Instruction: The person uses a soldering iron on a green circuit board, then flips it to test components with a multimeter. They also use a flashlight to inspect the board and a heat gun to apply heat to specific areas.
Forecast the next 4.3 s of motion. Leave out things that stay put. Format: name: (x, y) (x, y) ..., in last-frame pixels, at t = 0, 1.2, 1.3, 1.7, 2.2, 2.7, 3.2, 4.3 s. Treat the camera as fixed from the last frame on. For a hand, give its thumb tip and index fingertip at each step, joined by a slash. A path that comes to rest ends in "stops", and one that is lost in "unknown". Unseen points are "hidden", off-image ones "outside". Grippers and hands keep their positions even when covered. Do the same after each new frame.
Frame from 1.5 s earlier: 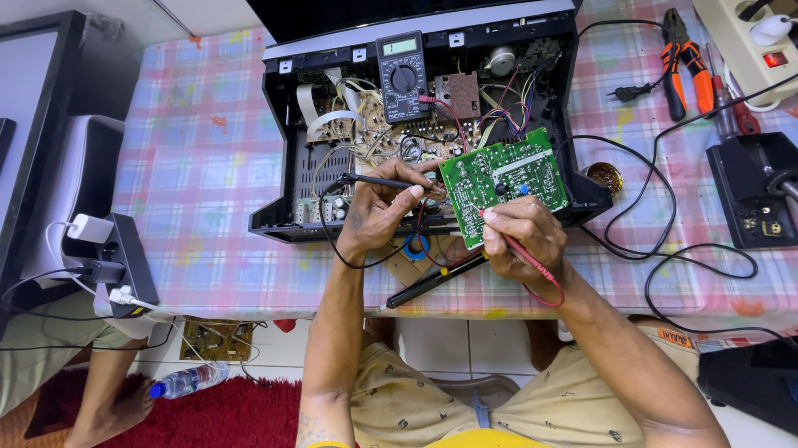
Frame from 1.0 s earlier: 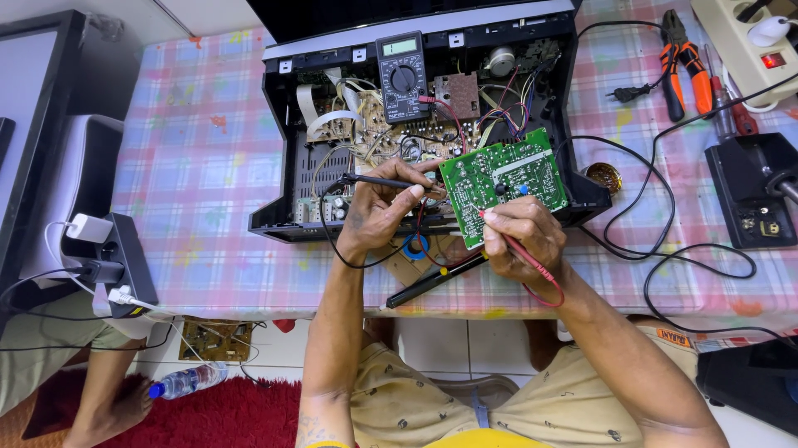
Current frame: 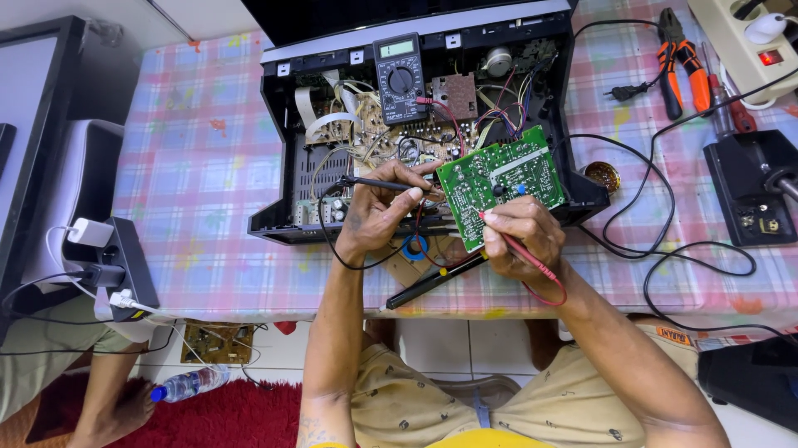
green circuit board: (501, 183) (488, 174) (487, 175) (486, 176) (489, 174) (490, 174) (489, 173) (496, 177)
red multimeter probe: (520, 250) (515, 222) (513, 222) (515, 222) (518, 224) (516, 224) (514, 222) (521, 230)
black multimeter probe: (383, 183) (382, 181) (381, 183) (387, 202) (403, 216) (396, 213) (397, 212) (388, 200)
left hand: (423, 189)/(429, 187) (421, 186)/(427, 183) (421, 183)/(429, 179) (434, 192)/(442, 184) (450, 196)/(446, 189) (439, 193)/(441, 187) (441, 194)/(441, 187) (418, 183)/(422, 162)
right hand: (487, 224)/(485, 219) (493, 216)/(481, 190) (492, 214)/(480, 189) (491, 209)/(479, 188) (494, 210)/(480, 191) (493, 209)/(480, 191) (486, 209)/(480, 193) (489, 221)/(491, 204)

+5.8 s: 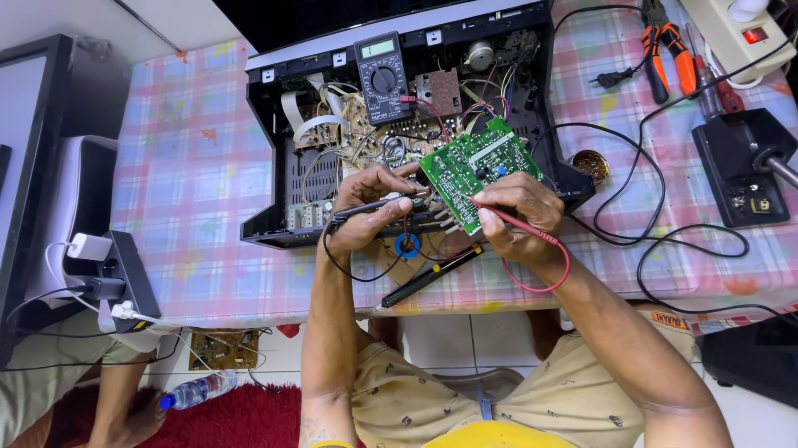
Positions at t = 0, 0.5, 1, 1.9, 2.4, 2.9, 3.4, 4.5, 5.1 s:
red multimeter probe: (514, 221) (513, 219) (512, 214) (511, 214) (510, 216) (510, 221) (555, 158) (606, 179) (606, 179)
black multimeter probe: (373, 205) (372, 204) (371, 202) (369, 201) (378, 215) (393, 224) (384, 221) stops
soldering iron with blue handle: (783, 171) (783, 171) (783, 171) (783, 171) (783, 171) (783, 171) (783, 171) outside outside
left hand: (414, 201)/(413, 191) (411, 200)/(410, 192) (411, 198)/(407, 192) (409, 194)/(406, 179) (419, 192)/(430, 180) (441, 200)/(439, 188) (426, 188)/(425, 183) (428, 197)/(423, 193) (426, 196)/(417, 193)
right hand: (479, 204)/(476, 202) (478, 201)/(474, 199) (479, 196)/(476, 195) (479, 196)/(477, 193) (481, 198)/(480, 194) (483, 201)/(483, 196) (545, 139)/(535, 126) outside outside

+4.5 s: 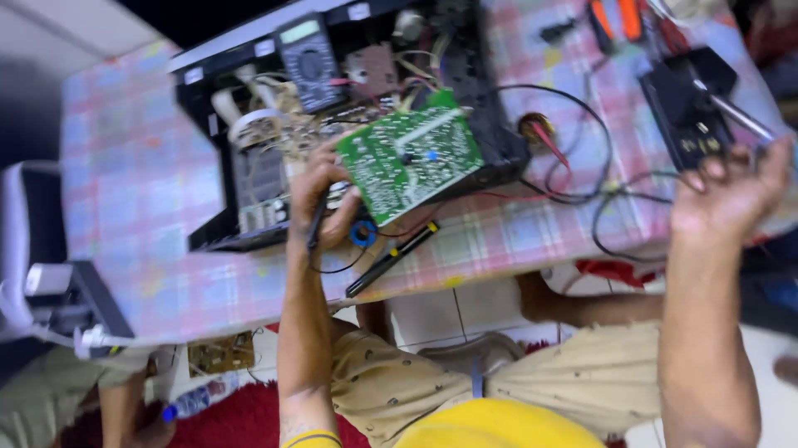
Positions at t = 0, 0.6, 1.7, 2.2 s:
red multimeter probe: (547, 141) (547, 141) (567, 143) (573, 138)
soldering iron with blue handle: (763, 132) (789, 175) (750, 179) (750, 179)
left hand: (357, 189)/(355, 184) (361, 186)/(352, 184) (356, 178)/(353, 177) (347, 168)/(343, 164)
right hand: (786, 142)/(750, 153) (774, 149)/(748, 158) (575, 166)/(572, 157) (599, 165)/(589, 146)

